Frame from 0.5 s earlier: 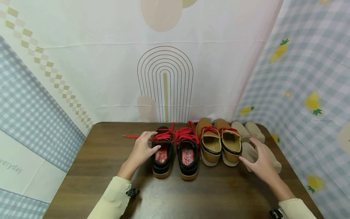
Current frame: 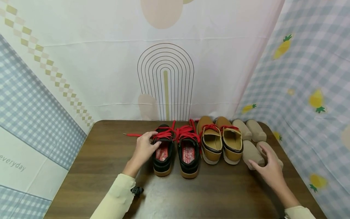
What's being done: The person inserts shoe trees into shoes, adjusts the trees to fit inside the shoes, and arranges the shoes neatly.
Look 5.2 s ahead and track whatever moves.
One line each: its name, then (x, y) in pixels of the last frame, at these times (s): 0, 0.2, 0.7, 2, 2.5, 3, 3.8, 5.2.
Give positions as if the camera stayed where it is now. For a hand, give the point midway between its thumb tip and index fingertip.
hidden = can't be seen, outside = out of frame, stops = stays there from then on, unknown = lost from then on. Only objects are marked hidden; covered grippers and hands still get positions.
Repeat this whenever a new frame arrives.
beige foam shoe tree: (252, 155) (252, 155) (253, 155) (252, 155) (252, 154) (252, 155) (256, 149) (240, 135)
right hand: (256, 151) (257, 153) (257, 156) (257, 160) (258, 160) (258, 159) (264, 155) (249, 142)

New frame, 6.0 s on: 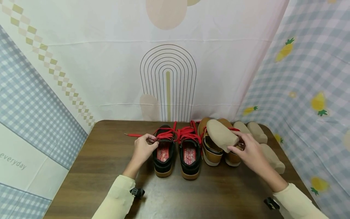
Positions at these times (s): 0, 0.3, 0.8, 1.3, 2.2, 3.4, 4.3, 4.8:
beige foam shoe tree: (221, 135) (213, 136) (205, 138) (195, 144) (179, 156) (171, 156) (168, 155) (166, 154)
right hand: (231, 140) (223, 140) (214, 142) (206, 146) (189, 157) (177, 158) (171, 156) (169, 155)

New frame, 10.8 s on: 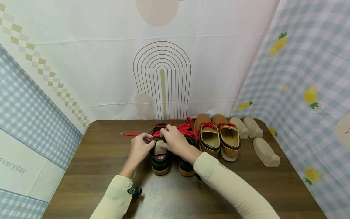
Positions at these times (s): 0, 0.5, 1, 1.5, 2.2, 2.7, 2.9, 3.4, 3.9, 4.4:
left hand: (155, 139) (155, 140) (155, 139) (155, 140) (155, 140) (156, 138) (155, 137) (155, 135) (164, 135) (176, 137)
right hand: (162, 142) (162, 142) (161, 142) (161, 141) (161, 141) (162, 142) (164, 142) (176, 140) (195, 138) (214, 140)

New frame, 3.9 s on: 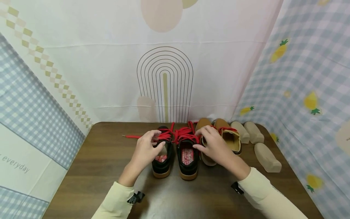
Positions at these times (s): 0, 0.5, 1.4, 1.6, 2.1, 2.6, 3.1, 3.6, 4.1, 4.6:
left hand: (165, 138) (177, 141) (184, 141) stops
right hand: (196, 141) (215, 144) (245, 149) (250, 149) (262, 151) (269, 155) (273, 159) stops

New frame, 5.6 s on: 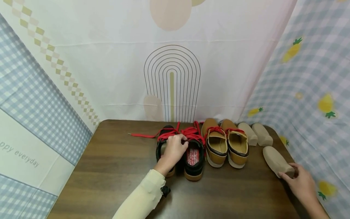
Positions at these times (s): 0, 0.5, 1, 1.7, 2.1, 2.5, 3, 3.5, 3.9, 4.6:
beige foam shoe tree: (278, 162) (277, 157) (272, 149) (262, 141) (253, 139) (243, 140) (235, 143) (228, 144) (222, 146) (214, 153)
right hand: (285, 167) (284, 164) (279, 156) (269, 149) (263, 147) (254, 147) (247, 148) (240, 148) (234, 150) (226, 155)

